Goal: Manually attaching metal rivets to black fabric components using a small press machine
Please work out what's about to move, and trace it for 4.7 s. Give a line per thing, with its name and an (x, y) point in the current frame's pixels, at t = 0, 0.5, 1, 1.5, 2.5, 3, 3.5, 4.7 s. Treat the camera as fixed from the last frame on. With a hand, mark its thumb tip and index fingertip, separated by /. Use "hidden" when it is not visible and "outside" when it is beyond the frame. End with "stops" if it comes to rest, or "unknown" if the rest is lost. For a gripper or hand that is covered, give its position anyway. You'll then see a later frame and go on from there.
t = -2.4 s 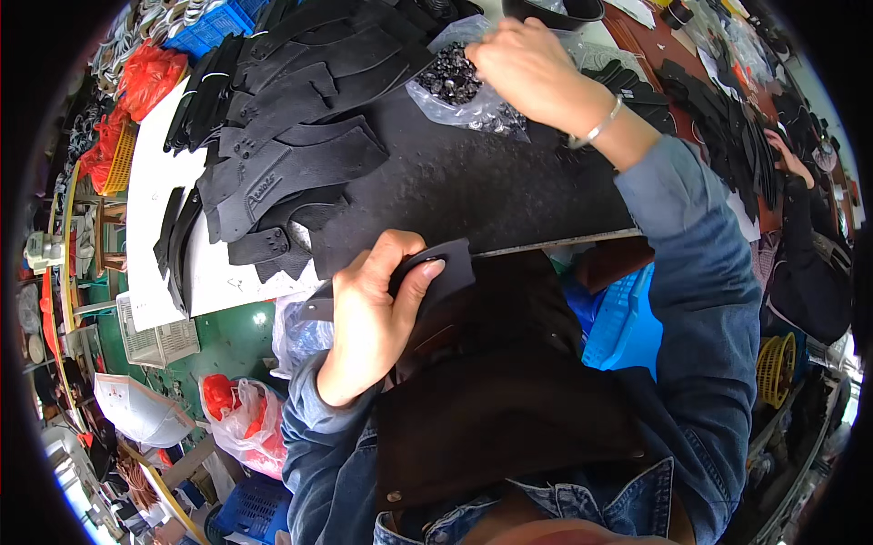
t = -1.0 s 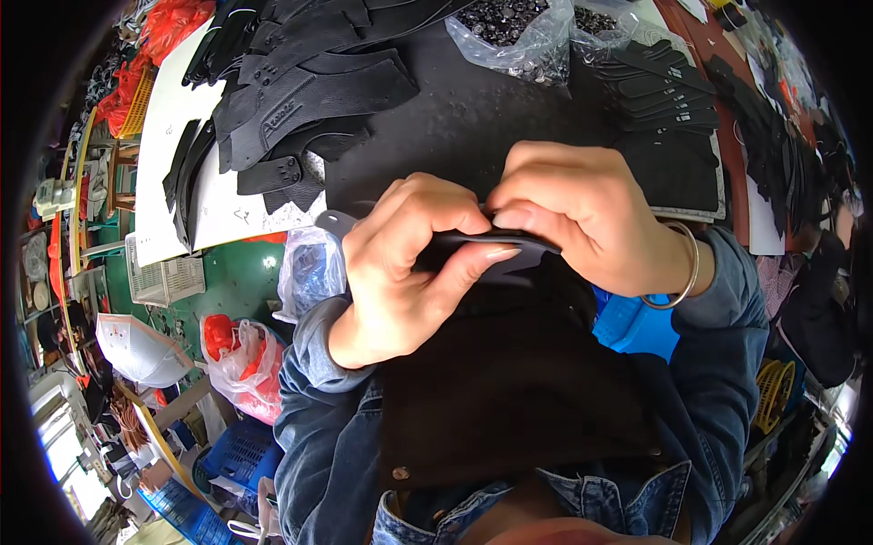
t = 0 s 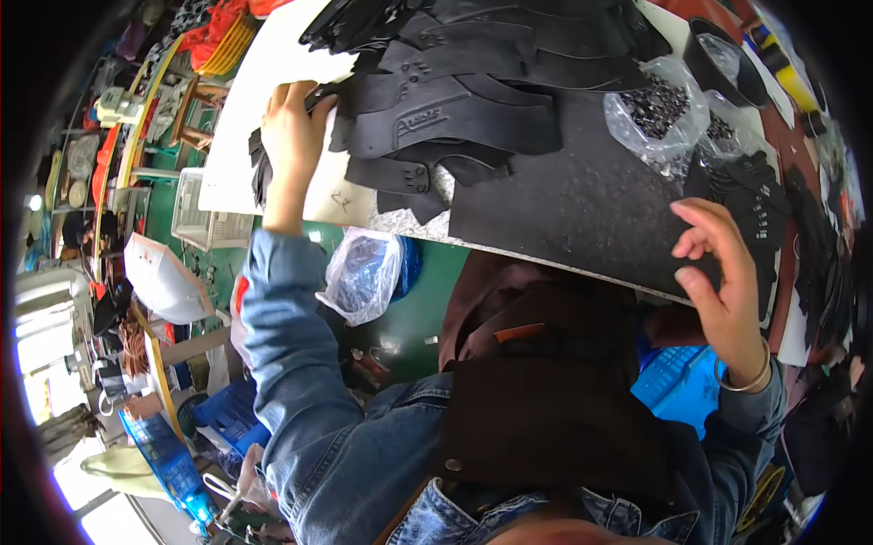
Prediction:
black embossed shoe upper: (443, 120) (523, 138) (607, 217) (598, 224) (595, 223) (599, 224) (600, 230) (582, 228)
narrow black strap: hidden hidden (741, 165) (746, 174) (616, 253) (615, 252) (613, 263) (604, 261)
left hand: (334, 100)/(318, 90) (444, 182)/(410, 157) (545, 255)/(563, 214) (512, 257)/(539, 241) (519, 260)/(553, 243) (523, 263)/(553, 248) (541, 245)/(545, 232) (558, 256)/(554, 239)
right hand: (684, 273)/(681, 211) (761, 267)/(768, 257) (756, 189)/(756, 171) (769, 207)/(763, 179) (699, 122)/(696, 107) (715, 100)/(713, 107) (716, 144)/(699, 116) (612, 170)/(614, 153)

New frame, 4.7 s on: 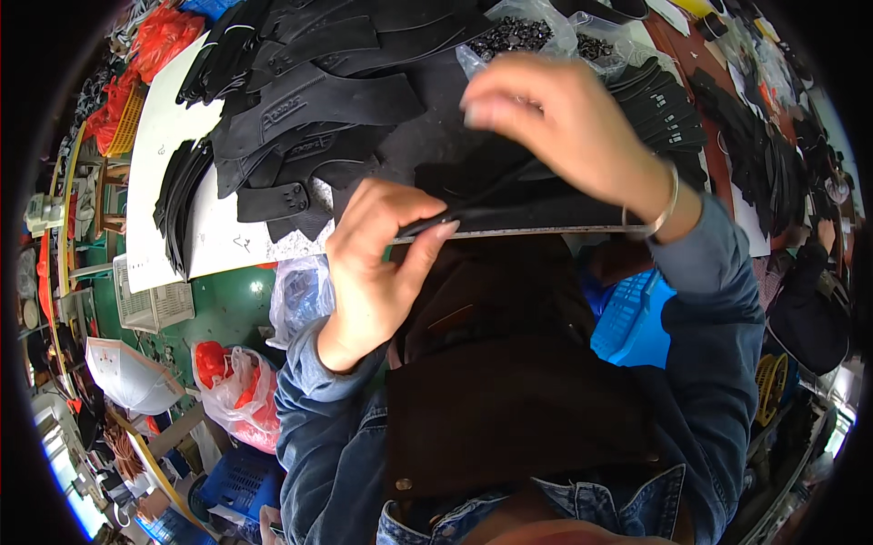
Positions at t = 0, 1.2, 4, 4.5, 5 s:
black embossed shoe upper: (471, 191) (488, 211) (468, 214) (452, 176) (419, 215)
narrow black strap: (498, 215) (495, 230) (501, 268) (498, 230) (462, 264)
left hand: (448, 226)/(433, 210) (468, 234)/(467, 220) (454, 218)/(442, 213) (446, 167)/(433, 161) (399, 218)/(393, 215)
right hand: (480, 120)/(478, 103) (481, 201)/(484, 190) (596, 30)/(600, 35) (566, 104)/(569, 91) (507, 154)/(508, 155)

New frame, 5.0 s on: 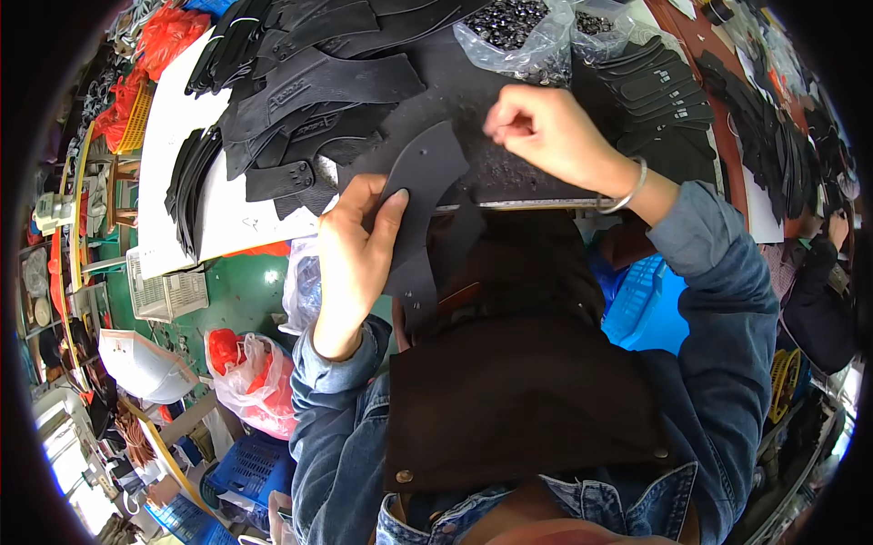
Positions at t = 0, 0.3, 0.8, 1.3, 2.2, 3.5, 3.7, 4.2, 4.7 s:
black embossed shoe upper: (416, 191) (435, 197) (460, 205) (477, 209) (462, 228) (126, 255) (166, 204) hidden hidden
black embossed shoe upper: (316, 86) (316, 86) (316, 86) (316, 86) (316, 86) (316, 86) (316, 86) (283, 94) (495, 153)
narrow black strap: (461, 238) (476, 254) (483, 252) hidden hidden hidden hidden hidden hidden
left hand: (396, 194)/(391, 193) (415, 199)/(417, 181) (446, 219)/(428, 208) (468, 192)/(445, 185) (479, 222)/(451, 204) (170, 143)/(156, 154) (191, 141)/(181, 145) (248, 113)/(227, 119) (435, 171)/(421, 150)
right hand: (502, 130)/(503, 130) (506, 156)/(505, 154) (514, 182)/(530, 169) (473, 182)/(485, 166) (503, 110)/(484, 118) (488, 286)/(450, 201) (515, 259)/(483, 190) (686, 154)/(690, 131) (671, 124)/(670, 109)

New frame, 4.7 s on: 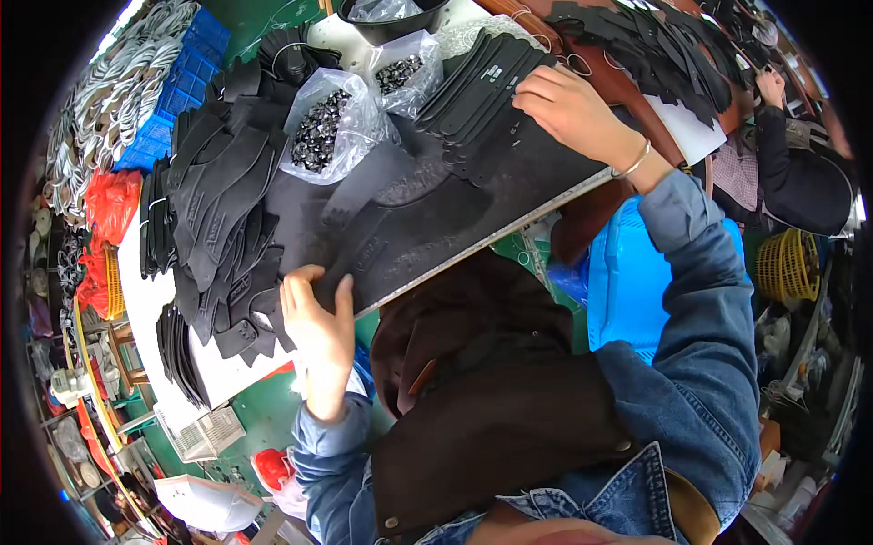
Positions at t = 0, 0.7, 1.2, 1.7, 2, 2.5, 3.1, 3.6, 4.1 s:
black embossed shoe upper: (382, 243) (375, 255) (387, 256) (351, 271) (344, 289) (332, 315) (361, 287) (358, 317) (356, 323)
narrow black strap: (507, 98) (404, 260) (410, 260) (353, 294) (327, 310) (323, 331) (362, 306) (341, 336) (340, 341)
left hand: (342, 282)/(320, 274) (343, 325)/(344, 297) (354, 332)/(355, 303) (323, 312)/(317, 293) (330, 320)/(317, 302) (352, 332)/(320, 304) (349, 330)/(321, 322) (356, 329)/(316, 333) (358, 336)/(317, 340)
right hand: (535, 112)/(523, 100) (378, 130)/(372, 121) (396, 58)/(393, 51) (370, 274)/(363, 269) (346, 302)/(336, 295) (339, 320)/(325, 313) (340, 97)/(331, 97) (322, 319)/(333, 306) (325, 327)/(331, 313)

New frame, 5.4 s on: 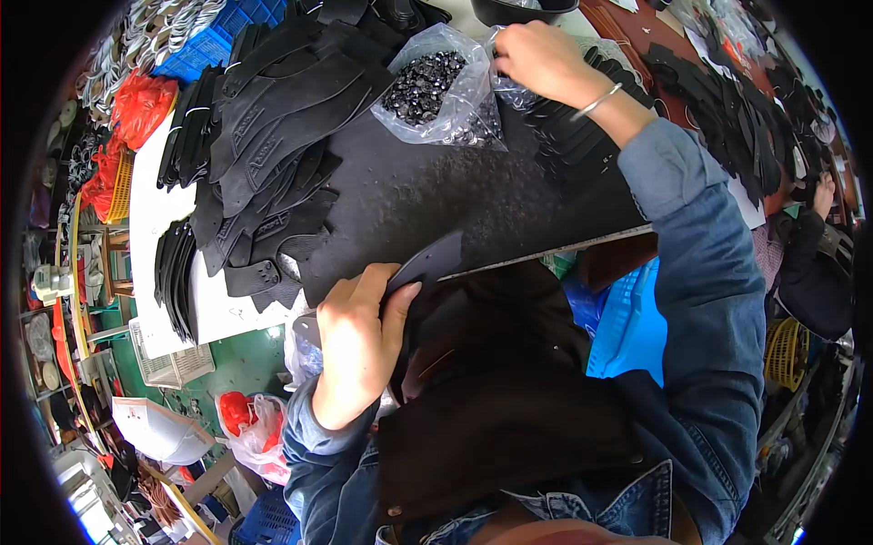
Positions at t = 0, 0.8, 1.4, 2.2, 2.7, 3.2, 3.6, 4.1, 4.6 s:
black embossed shoe upper: (416, 277) (398, 290) (408, 293) (410, 305) (429, 315) (427, 323) (262, 343) (161, 275) hidden
black embossed shoe upper: (273, 143) (273, 143) (273, 143) (273, 143) (273, 143) (273, 143) (273, 143) (273, 143) (236, 154)
left hand: (408, 285)/(397, 273) (408, 285)/(407, 257) (418, 305)/(393, 298) (412, 291)/(392, 279) (432, 326)/(401, 319) (433, 329)/(411, 315) (279, 294)/(248, 292) (213, 182)/(201, 167) (176, 224)/(164, 227)
right hand: (500, 61)/(509, 54) (438, 253)/(410, 232) (447, 271)/(453, 267) (420, 66)/(428, 60) (410, 303)/(426, 295) (435, 352)/(427, 309) (399, 339)/(347, 251) (485, 232)/(449, 173) (646, 148)/(648, 129)

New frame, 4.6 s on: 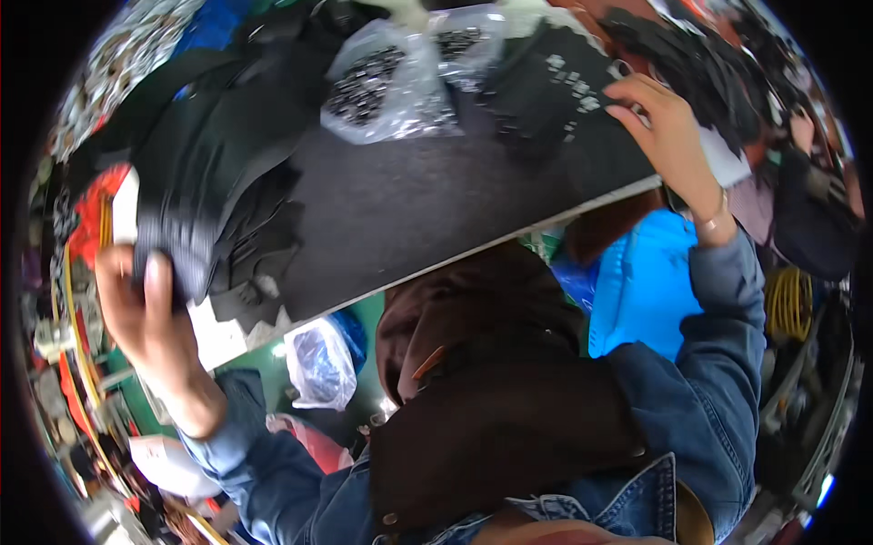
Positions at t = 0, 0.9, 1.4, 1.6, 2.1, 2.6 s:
black embossed shoe upper: (198, 177) (400, 223) (415, 222) (416, 223) (379, 243) (388, 250)
narrow black strap: hidden (410, 245) (442, 238) (438, 242) (361, 283) (360, 302)
left hand: (152, 252)/(142, 257) (351, 293)/(346, 255) (365, 301)/(374, 271) (364, 302)/(371, 271) (354, 284)/(349, 264) (378, 310)/(355, 278)
right hand: (615, 112)/(613, 92) (458, 209)/(439, 207) (461, 40)/(454, 30) (452, 29)/(458, 26) (392, 281)/(364, 269) (390, 288)/(389, 279)

